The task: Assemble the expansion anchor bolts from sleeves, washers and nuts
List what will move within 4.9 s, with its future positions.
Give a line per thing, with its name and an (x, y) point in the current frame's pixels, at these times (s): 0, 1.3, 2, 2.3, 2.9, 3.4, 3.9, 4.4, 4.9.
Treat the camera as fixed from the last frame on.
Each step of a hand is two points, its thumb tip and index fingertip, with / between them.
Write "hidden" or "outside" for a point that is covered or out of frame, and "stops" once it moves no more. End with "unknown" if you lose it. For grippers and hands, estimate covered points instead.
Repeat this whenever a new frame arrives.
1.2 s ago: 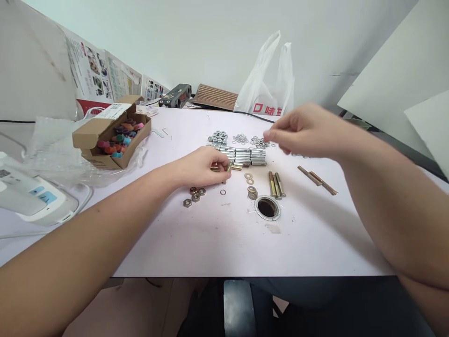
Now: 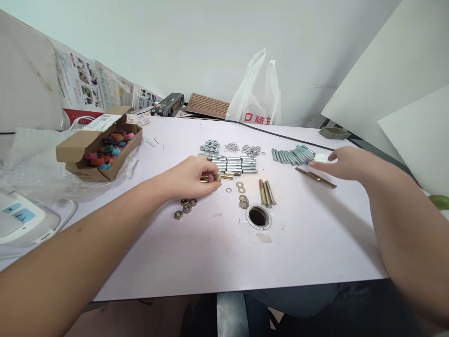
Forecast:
brass anchor bolt: (323, 180) (278, 201) stops
brass expansion sleeve: (307, 173) (257, 174) (234, 167) (227, 165) (221, 165) (221, 168) (217, 174) stops
brass flat washer: (239, 184) (239, 184) (239, 184) (239, 184) (239, 184) (239, 184) (239, 184) (240, 183) (220, 163)
left hand: (217, 184)/(218, 187) (211, 190)/(215, 193) (217, 187)/(209, 188) (221, 186)/(211, 188) (219, 185)/(213, 187) (217, 184)/(210, 182) (218, 182)/(214, 184) stops
right hand: (309, 160)/(325, 166) (257, 174)/(262, 179) (243, 171)/(244, 172) (234, 170)/(229, 171) (221, 168)/(220, 172) (218, 178)/(220, 179) (220, 175)/(223, 176) (239, 186)/(245, 186) (219, 166)/(240, 172)

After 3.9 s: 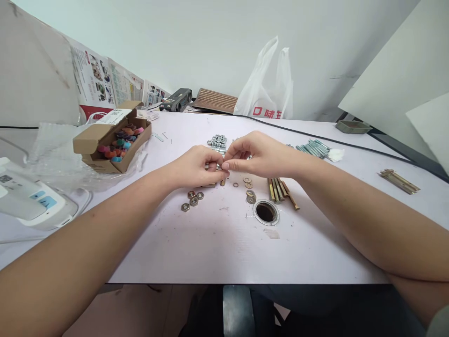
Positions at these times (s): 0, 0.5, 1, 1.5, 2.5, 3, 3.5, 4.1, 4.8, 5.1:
brass flat washer: (247, 180) (248, 179) (227, 156) (224, 170) (223, 170) (223, 170) (223, 170) (223, 169) hidden hidden
thin spring washer: (235, 184) (235, 184) (235, 184) (235, 184) (225, 165) (223, 169) (223, 169) (223, 168) hidden hidden
brass hex nut: (200, 195) (200, 195) (200, 195) (200, 195) (200, 195) (200, 195) (200, 195) (200, 195) (211, 186) (223, 169)
left hand: (225, 176)/(221, 178) (228, 180)/(223, 181) (228, 182)/(221, 181) (228, 182)/(219, 181) (227, 183)/(221, 182) (228, 183)/(220, 181) (227, 184)/(217, 182) (222, 182)/(215, 182) (216, 184)/(218, 184) (225, 183)/(220, 182)
right hand: (227, 169)/(231, 170) (247, 181)/(253, 181) (227, 159)/(248, 165) (237, 177)/(246, 180) (224, 167)/(232, 173) (251, 183)/(257, 180) (245, 168)/(250, 169) (208, 205)/(218, 207) (214, 193)/(213, 193) (232, 172)/(226, 169)

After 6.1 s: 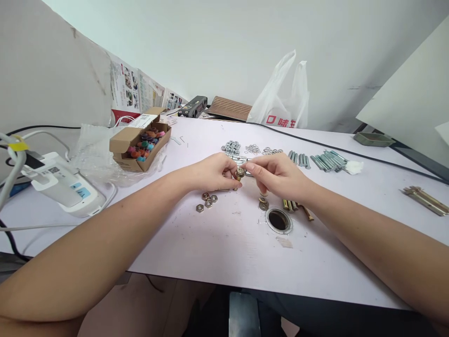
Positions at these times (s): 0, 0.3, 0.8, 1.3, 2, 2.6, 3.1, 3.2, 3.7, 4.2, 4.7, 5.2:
brass anchor bolt: (239, 179) (238, 180) (238, 180) (239, 179) (254, 169) (354, 201) (448, 209) (439, 204) (438, 203) (436, 202) stops
brass expansion sleeve: (239, 177) (239, 178) (239, 178) (240, 177) (293, 189) (356, 202) (439, 205) (432, 200) hidden hidden hidden hidden
left hand: (241, 186)/(231, 184) (241, 187)/(230, 184) (242, 187)/(232, 185) (242, 188)/(231, 184) (248, 175)/(240, 180) (287, 238)/(280, 217) (273, 205)/(272, 199) (267, 201)/(266, 195) (249, 164)/(249, 178) (223, 154)/(212, 166) (226, 159)/(216, 167) (222, 158)/(214, 167)
right hand: (248, 167)/(253, 182) (256, 155)/(256, 180) (263, 148)/(270, 187) (261, 153)/(272, 187) (257, 170)/(263, 178) (376, 192)/(426, 232) (413, 197)/outside (406, 196)/(445, 207) (378, 181)/(378, 184) (296, 194)/(326, 195) (301, 197)/(327, 202) (302, 200)/(321, 204)

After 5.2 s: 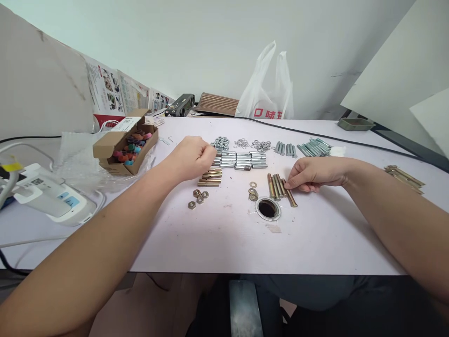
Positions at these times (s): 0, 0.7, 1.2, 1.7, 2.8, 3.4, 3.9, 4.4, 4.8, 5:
brass anchor bolt: (289, 194) (231, 175) (225, 178) (226, 179) (221, 177) (224, 176) stops
brass flat washer: (253, 184) hidden hidden hidden (250, 184) (250, 177) (230, 159) (231, 170) (244, 172) (242, 175)
brass expansion sleeve: (210, 181) (213, 178) (217, 156) (227, 164) (221, 171) (225, 171) stops
left hand: (208, 155)/(200, 165) (214, 186)/(213, 186) (221, 144)/(221, 152) (227, 158)/(227, 158) (219, 178)/(221, 178) (224, 179)/(225, 179) stops
right hand: (287, 188)/(305, 190) (236, 175)/(238, 178) (230, 181)/(228, 180) (231, 180)/(233, 183) (247, 186)/(255, 188) (249, 180)/(258, 182) (227, 159)/(250, 163) (224, 163)/(244, 169) (238, 162)/(247, 167) (242, 175)/(249, 177)

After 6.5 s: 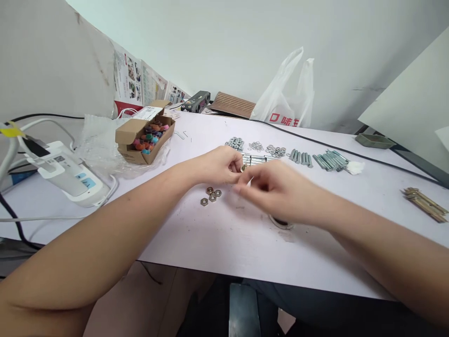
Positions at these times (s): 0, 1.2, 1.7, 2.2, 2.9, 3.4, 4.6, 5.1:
brass anchor bolt: (241, 172) (246, 172) (251, 171) (252, 174) (254, 172) (259, 154) (384, 171) (429, 207)
brass expansion sleeve: hidden hidden hidden hidden hidden (251, 157) (382, 169) (424, 205)
brass hex nut: (237, 185) (242, 168) (243, 167) (244, 172) (246, 170) (261, 158) hidden hidden
left hand: (240, 181)/(238, 178) (239, 180)/(239, 179) (240, 181)/(238, 177) (240, 184)/(237, 178) (250, 184)/(240, 186) (248, 147)/(231, 165) (265, 170)/(268, 154) (252, 148)/(257, 150)
right hand: (239, 189)/(243, 196) (247, 169)/(244, 168) (248, 170)/(247, 168) (261, 165)/(257, 172) (259, 171)/(248, 167) (268, 163)/(261, 155) (395, 139)/(378, 168) (395, 195)/(427, 206)

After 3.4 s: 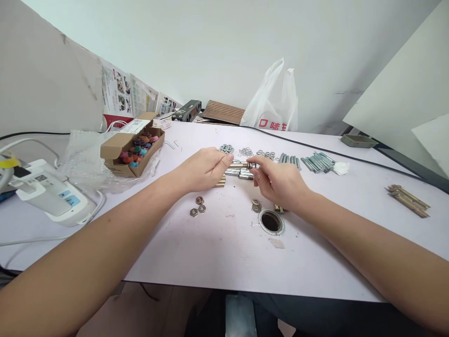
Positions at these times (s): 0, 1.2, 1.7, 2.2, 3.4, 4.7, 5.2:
brass anchor bolt: (239, 166) (359, 176) (410, 205) (398, 207) stops
brass expansion sleeve: (237, 166) (359, 173) (406, 203) hidden hidden hidden hidden
brass expansion sleeve: hidden hidden hidden (213, 186) (224, 163) (232, 171) (230, 168)
brass anchor bolt: hidden (280, 196) (280, 196) (274, 196) (236, 165) (248, 187) (234, 188)
left hand: (233, 157)/(218, 175) (249, 179)/(253, 163) (235, 158)/(242, 159) (219, 151)/(221, 171) (228, 170)/(220, 178) (236, 165)/(231, 169) (235, 158)/(228, 164)
right hand: (254, 171)/(248, 163) (366, 145)/(356, 172) (380, 195)/(410, 204) (281, 204)/(284, 202) (235, 166)/(242, 173) (250, 182)/(252, 186) (234, 183)/(241, 187)

